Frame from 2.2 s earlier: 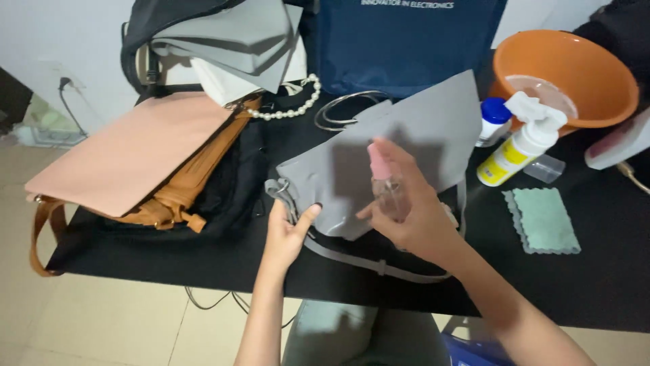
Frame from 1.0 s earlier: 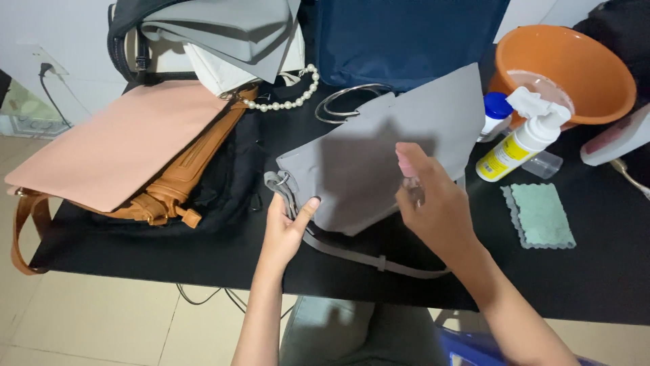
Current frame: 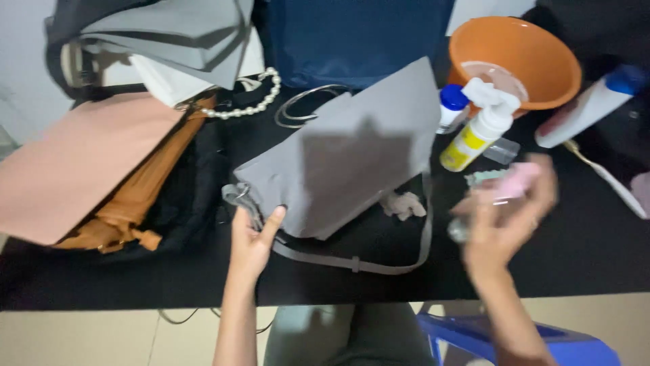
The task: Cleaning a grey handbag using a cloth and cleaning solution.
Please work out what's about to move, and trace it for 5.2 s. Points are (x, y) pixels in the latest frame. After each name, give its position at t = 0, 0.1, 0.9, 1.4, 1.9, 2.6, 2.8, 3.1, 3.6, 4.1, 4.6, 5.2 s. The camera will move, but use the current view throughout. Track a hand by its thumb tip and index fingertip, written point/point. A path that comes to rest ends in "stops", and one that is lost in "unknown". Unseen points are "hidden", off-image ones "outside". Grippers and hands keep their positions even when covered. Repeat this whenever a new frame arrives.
clear spray bottle with pink nozzle: (492, 199) (545, 193) (493, 195) stops
crumpled white wipe: (404, 205) (404, 205) (396, 204) (366, 200) (241, 183) (278, 145) (277, 183) (305, 226) (357, 174) (353, 164) (338, 155) (288, 156)
left hand: (280, 209)/(270, 189) (281, 208)/(270, 186) (286, 210)/(274, 190) (281, 221)/(267, 186) (274, 231)/(271, 197) (273, 224)/(276, 205) (275, 229)/(279, 216) (274, 227)/(279, 216) (275, 228)/(278, 216) (276, 227)/(277, 204) (277, 225)/(279, 199) (273, 226)/(278, 219)
right hand: (484, 190)/(535, 163) (549, 183)/(607, 163) (399, 210)/(401, 204) (376, 206)/(375, 188) (260, 186)/(252, 200) (307, 151)/(292, 148) (291, 191)/(280, 195) (309, 251)/(313, 241) (363, 183)/(365, 173) (357, 169)/(356, 163) (342, 165)/(343, 154) (299, 160)/(297, 157)

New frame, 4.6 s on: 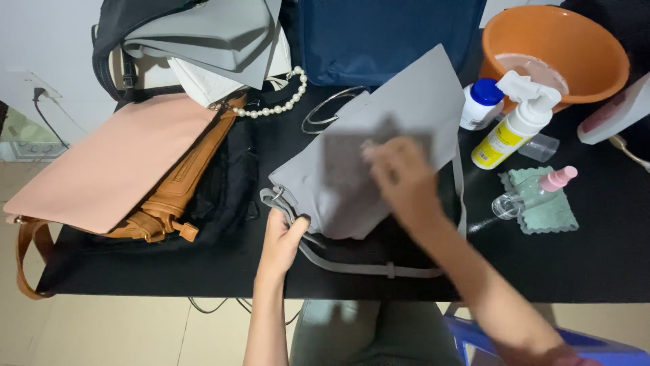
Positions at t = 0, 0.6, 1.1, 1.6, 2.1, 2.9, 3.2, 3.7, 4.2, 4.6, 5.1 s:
crumpled white wipe: (369, 151) (320, 153) (264, 184) (291, 176) (316, 185) (280, 180) (297, 202) (317, 245) (307, 219) (318, 231) (318, 203)
left hand: (304, 221)/(307, 195) (301, 222)/(306, 215) (298, 218)/(306, 208) (300, 225)/(307, 217) (301, 224)/(305, 214) (299, 227)/(305, 214) (291, 224)/(296, 209) (289, 212)/(307, 198) (292, 209)/(311, 197) (291, 208)/(313, 198) (303, 228)/(308, 217)
right hand: (371, 162)/(371, 151) (329, 157)/(327, 154) (271, 192)/(261, 185) (294, 183)/(286, 180) (319, 187)/(319, 193) (290, 186)/(282, 184) (305, 204)/(300, 212) (320, 246)/(323, 255) (308, 215)/(321, 233) (324, 233)/(333, 237) (323, 213)/(320, 216)

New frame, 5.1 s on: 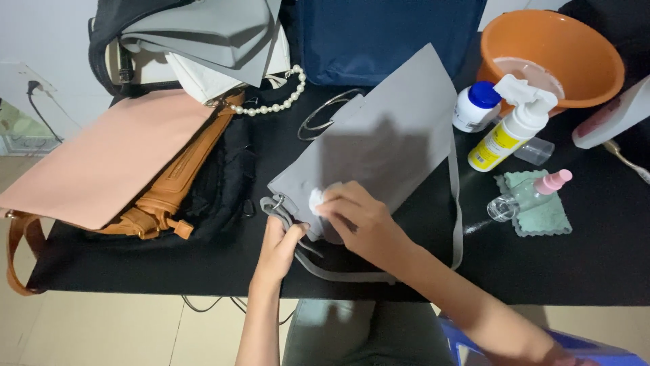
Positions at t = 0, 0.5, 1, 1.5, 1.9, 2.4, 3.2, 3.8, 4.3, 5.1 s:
crumpled white wipe: (317, 200) (378, 180) (341, 183) (317, 180) (315, 158) (338, 124) (378, 123) (402, 129) (382, 186) (374, 203)
left hand: (301, 226)/(306, 215) (335, 229)/(314, 193) (321, 224)/(303, 188) (319, 226)/(297, 187) (320, 225)/(307, 189) (321, 226)/(301, 185) (322, 225)/(301, 184) (319, 227)/(298, 184) (320, 228)/(298, 184) (321, 225)/(303, 187)
right hand: (321, 210)/(319, 214) (385, 184)/(384, 185) (339, 194)/(339, 188) (324, 190)/(316, 184) (318, 160)/(316, 156) (343, 135)/(342, 130) (383, 133)/(380, 127) (401, 140)/(396, 136) (398, 193)/(381, 194) (384, 216)/(380, 216)

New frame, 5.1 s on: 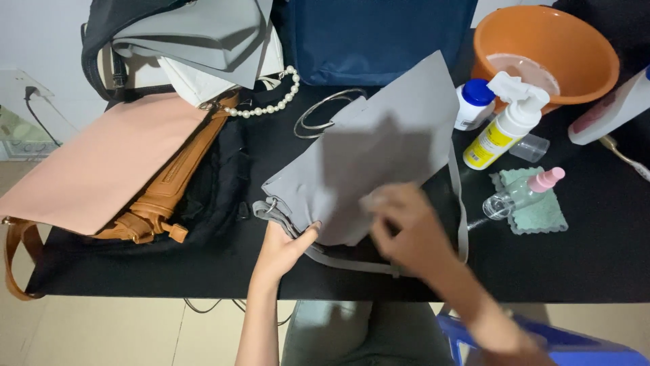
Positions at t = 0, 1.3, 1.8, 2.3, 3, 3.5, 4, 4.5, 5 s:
crumpled white wipe: (368, 203) (317, 211) (315, 211) (363, 154) (272, 193) (294, 178) (294, 225) (397, 157) (353, 208)
left hand: (315, 227)/(297, 188) (314, 230)/(301, 196) (314, 229)/(299, 193) (321, 227)/(302, 190) (315, 226)/(298, 193) (313, 229)/(297, 195) (302, 230)/(295, 196) (330, 238)/(318, 201) (317, 233)/(306, 201)
right hand: (378, 216)/(373, 216) (315, 223)/(313, 219) (314, 219)/(309, 219) (366, 158)/(365, 156) (270, 206)/(266, 201) (291, 174)/(289, 174) (295, 226)/(286, 226) (398, 164)/(401, 160) (362, 206)/(360, 202)

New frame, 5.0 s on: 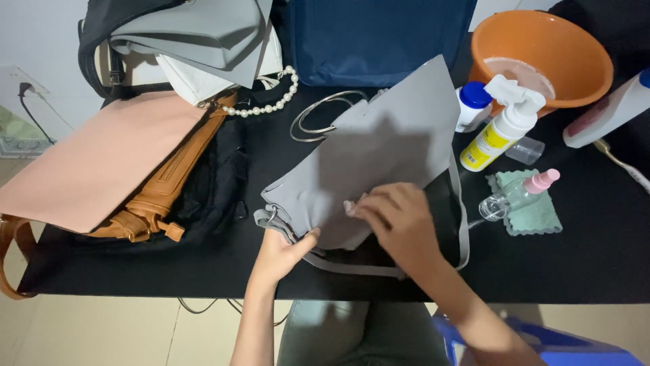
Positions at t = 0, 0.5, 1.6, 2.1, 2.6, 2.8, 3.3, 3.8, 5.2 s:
crumpled white wipe: (352, 207) (323, 238) (314, 212) (307, 192) (280, 181) (300, 165) (316, 221) (302, 187) (318, 204)
left hand: (315, 232)/(305, 199) (317, 230)/(317, 213) (319, 236)/(313, 203) (315, 237)/(308, 210) (317, 233)/(309, 205) stops
right hand: (362, 206)/(359, 201) (329, 248)/(326, 239) (312, 223)/(316, 215) (308, 203)/(305, 193) (287, 195)/(280, 189) (315, 178)/(307, 170) (323, 234)/(313, 232) (312, 190)/(299, 194) (323, 212)/(324, 203)

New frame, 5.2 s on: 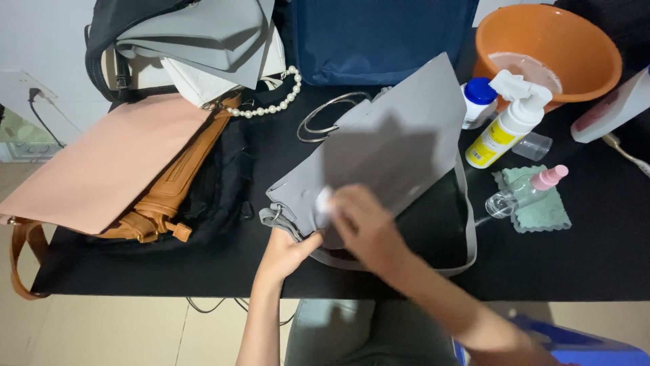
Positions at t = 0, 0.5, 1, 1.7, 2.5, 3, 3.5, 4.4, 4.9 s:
grey handbag with metal ring handles: (371, 157) (371, 157) (371, 155) (370, 157) (369, 161) (371, 165) stops
clear spray bottle with pink nozzle: (525, 192) (525, 192) (525, 192) (525, 192) (525, 192) (525, 192) (525, 192) (525, 192) (550, 183)
crumpled white wipe: (324, 202) (286, 181) (310, 248) (303, 190) (374, 187) (331, 249) (419, 200) (448, 243) (448, 243)
left hand: (319, 234)/(313, 203) (314, 239)/(307, 212) (289, 219)/(313, 228) (320, 231)/(315, 204) (321, 230)/(316, 202) (323, 231)/(321, 209) (321, 229)/(318, 202) (310, 225)/(297, 194) (310, 225)/(299, 195)
right hand: (329, 210)/(330, 202) (294, 192)/(287, 196) (321, 254)/(321, 257) (314, 208)/(295, 197) (382, 196)/(374, 196) (338, 256)/(332, 263) (430, 202)/(428, 175) (562, 219)/(556, 225) (527, 174)/(593, 137)

